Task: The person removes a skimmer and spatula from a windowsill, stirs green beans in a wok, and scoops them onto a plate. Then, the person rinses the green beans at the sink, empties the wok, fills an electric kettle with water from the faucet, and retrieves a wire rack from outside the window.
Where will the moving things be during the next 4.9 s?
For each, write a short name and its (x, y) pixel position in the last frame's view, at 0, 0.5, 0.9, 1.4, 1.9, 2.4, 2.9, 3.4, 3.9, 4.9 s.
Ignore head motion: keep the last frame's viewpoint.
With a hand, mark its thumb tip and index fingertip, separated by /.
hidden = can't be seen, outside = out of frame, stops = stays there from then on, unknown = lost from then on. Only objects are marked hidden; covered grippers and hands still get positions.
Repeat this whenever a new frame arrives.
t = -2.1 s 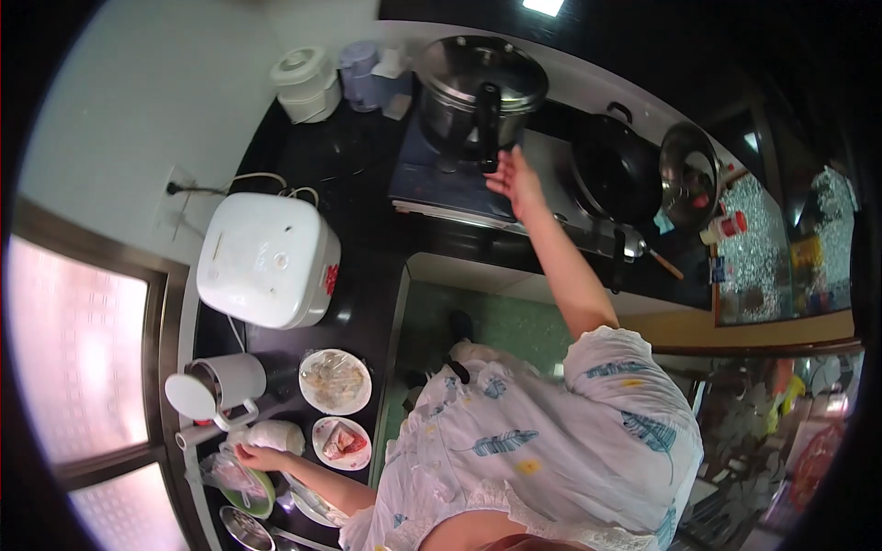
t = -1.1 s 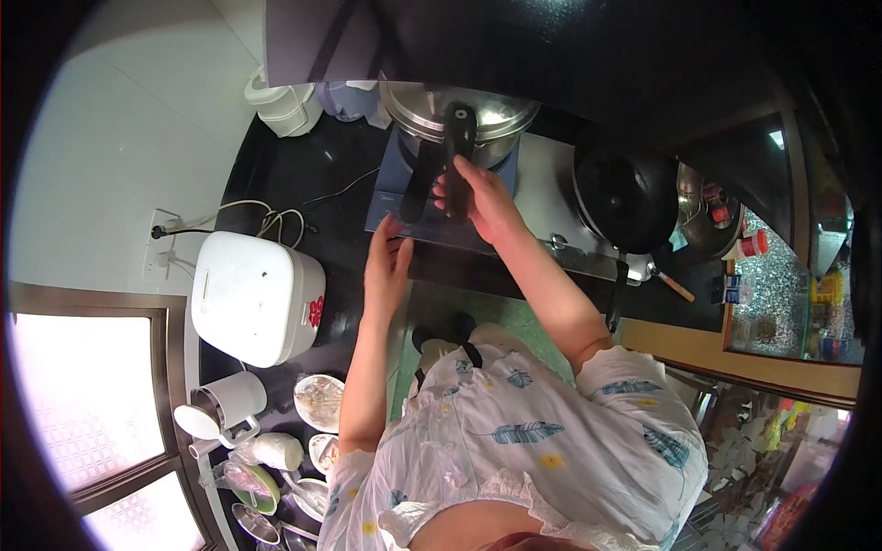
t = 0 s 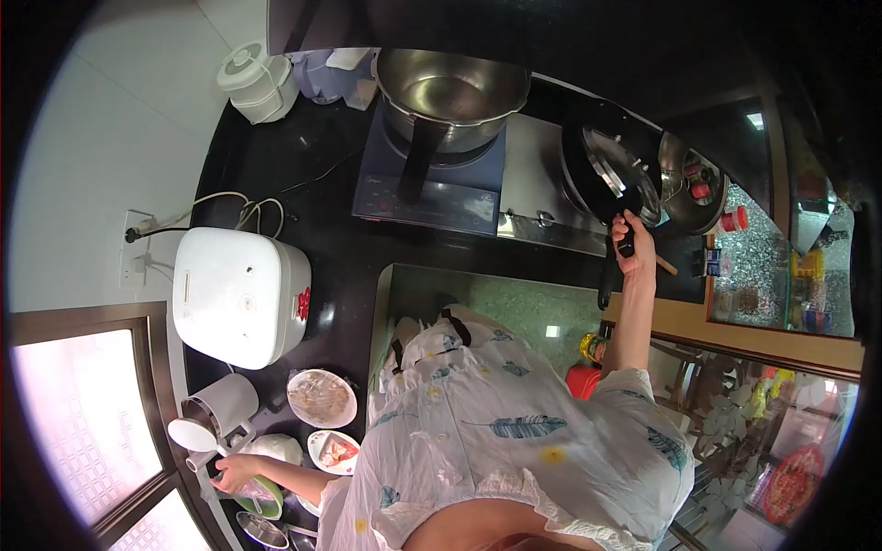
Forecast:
steel pressure cooker lid with black handle: (619, 171) (616, 166) (619, 167) (615, 166) (622, 178) (632, 183) (637, 181) (634, 178) (637, 164) (450, 65)
white electric kettle: (219, 408) (220, 410) (216, 414) (212, 428) (302, 254) (341, 126) (339, 111) (371, 97) (369, 95) (281, 252)
left hand: (214, 464)/(210, 476) (227, 441)/(226, 429) (211, 454)/(210, 444) (170, 495)/(181, 488) (241, 267)/(239, 249) (368, 58)/(333, 37) (404, 18)/outside (431, 17)/outside (432, 8)/outside (186, 327)/(224, 324)
right hand: (627, 211)/(623, 213) (618, 213)/(615, 214) (628, 212)/(622, 213) (627, 211)/(619, 212) (639, 236)/(630, 235) (654, 247)/(646, 246) (658, 243)/(651, 243) (660, 242)/(652, 240) (665, 246)/(656, 238) (470, 154)/(471, 150)

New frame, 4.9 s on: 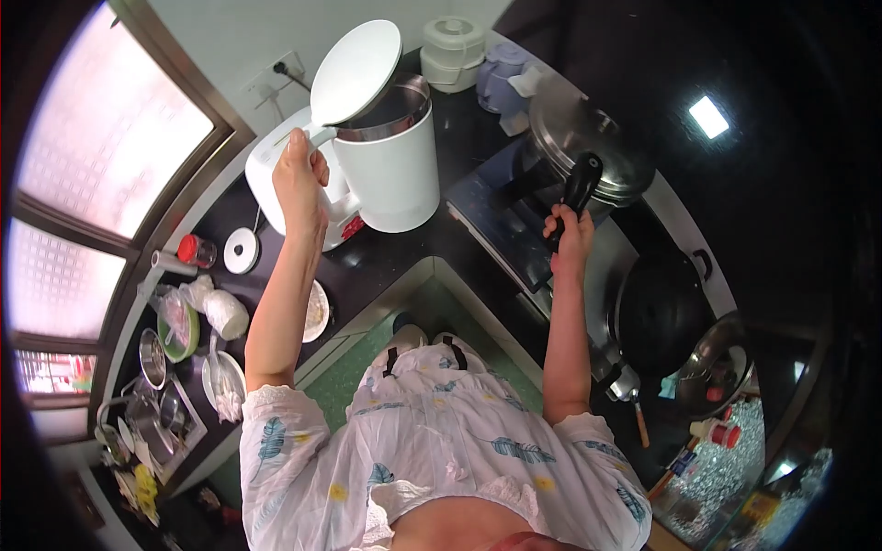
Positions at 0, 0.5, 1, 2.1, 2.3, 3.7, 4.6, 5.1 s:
white electric kettle: (387, 158) (292, 242) (173, 407) (141, 461) (145, 461) (117, 408) (122, 399) (122, 399)
left hand: (294, 128)/(315, 155) (191, 291)/(216, 287) (149, 463)/(157, 455) (144, 500)/(139, 487) (143, 492)/(143, 480) (107, 433)/(111, 421) (122, 426)/(124, 420) (158, 434)/(160, 430)
right hand: (563, 206)/(565, 204) (570, 220)/(549, 207) (145, 449)/(124, 428) (122, 491)/(110, 482) (131, 436)/(128, 434) (106, 419)/(107, 417) (113, 421)/(115, 420) (162, 457)/(164, 455)

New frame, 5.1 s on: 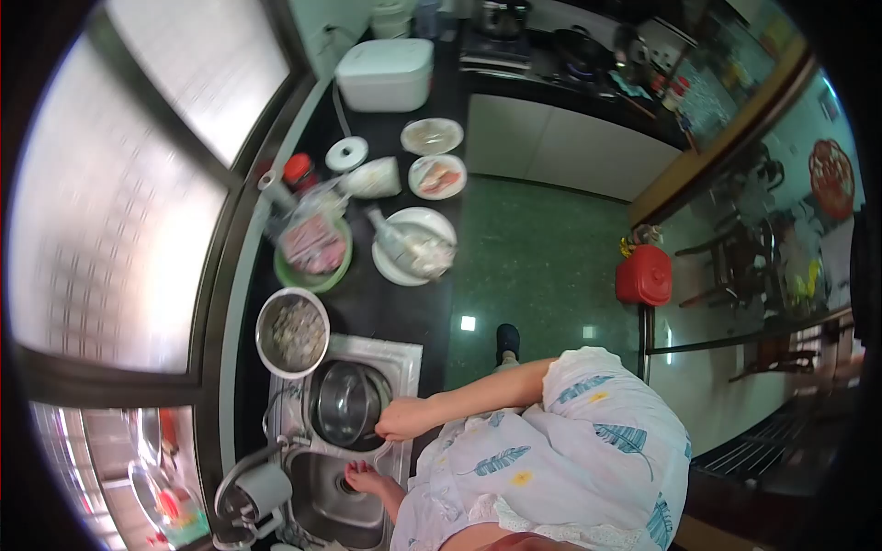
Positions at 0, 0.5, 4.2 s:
left hand: (346, 468)/(345, 462) (478, 103)/(450, 84) (734, 122)/(750, 109)
right hand: (392, 439)/(393, 433) (572, 259)/(568, 256) (500, 229)/(503, 219)

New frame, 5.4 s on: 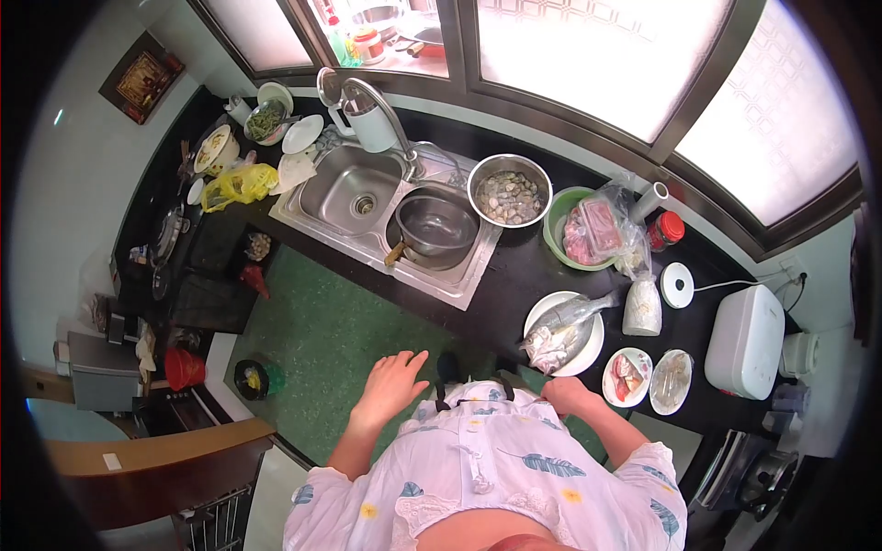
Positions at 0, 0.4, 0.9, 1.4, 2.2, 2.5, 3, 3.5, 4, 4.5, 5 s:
left hand: (423, 384)/(423, 353) (422, 378)/(423, 350) (409, 372)/(409, 344) (413, 370)/(414, 342) (422, 372)/(427, 346) stops
right hand: (545, 406)/(556, 404) (523, 399)/(541, 400) (512, 388)/(528, 387) (510, 387)/(526, 388) (512, 399)/(529, 401) (512, 402)/(529, 401) (510, 398)/(527, 397) (508, 397)/(526, 394) (507, 395)/(525, 394) stops

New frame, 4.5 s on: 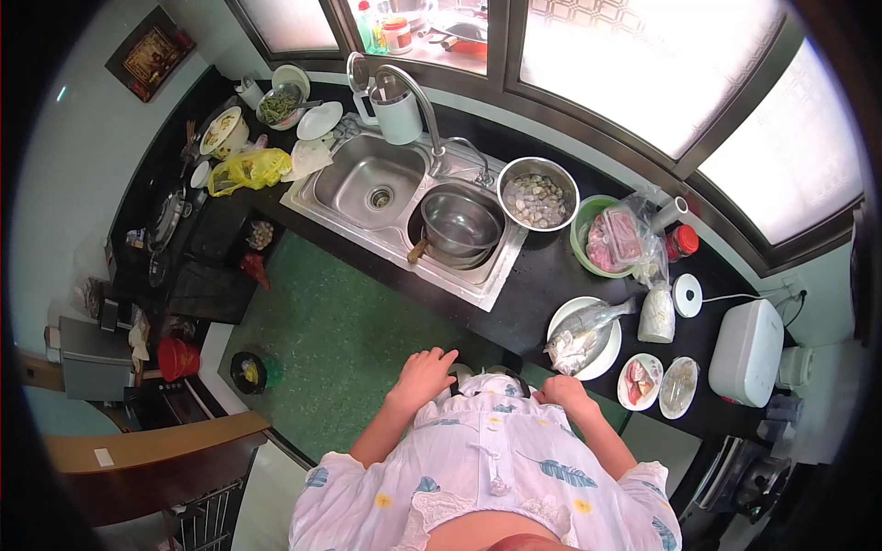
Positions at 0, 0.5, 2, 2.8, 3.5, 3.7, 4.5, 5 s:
right hand: (534, 397)/(551, 396) (533, 394)/(544, 394) (530, 393)/(542, 394) (527, 389)/(541, 389) (463, 269)/(465, 258) (464, 250)/(466, 242) (436, 195)/(437, 196) (431, 187)/(435, 190)

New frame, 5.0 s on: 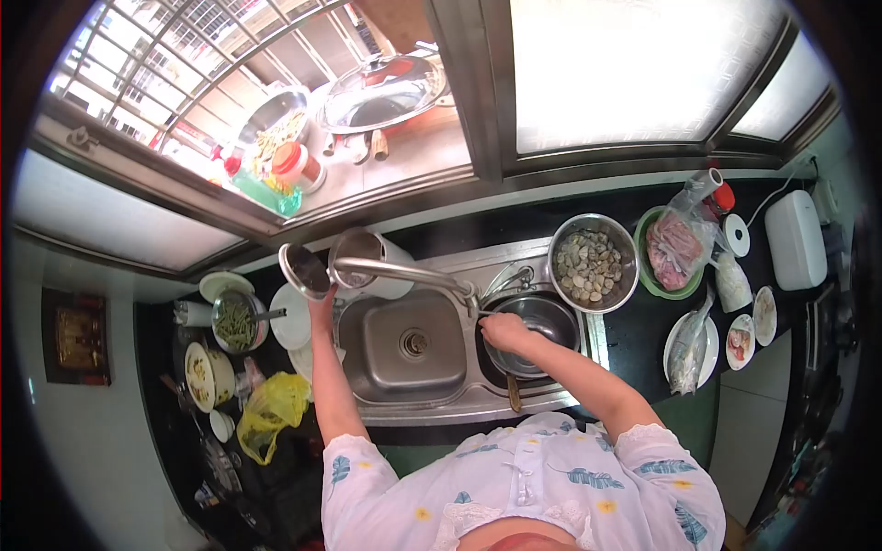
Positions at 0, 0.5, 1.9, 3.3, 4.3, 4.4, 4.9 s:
white electric kettle: (372, 264) (375, 274) (747, 314) (765, 229) stops
left hand: (336, 284)/(322, 271) (346, 302)/(333, 287) (745, 324)/(743, 303) (766, 242)/(763, 233) (665, 290)/(667, 281) (648, 269)/(651, 256) (515, 139)/(516, 126)
right hand: (485, 331)/(487, 327) (487, 318)/(492, 320) (804, 361)/(816, 342) (777, 309)/(777, 299) (748, 263)/(743, 245) (749, 262)/(743, 245) (741, 265)/(743, 256)

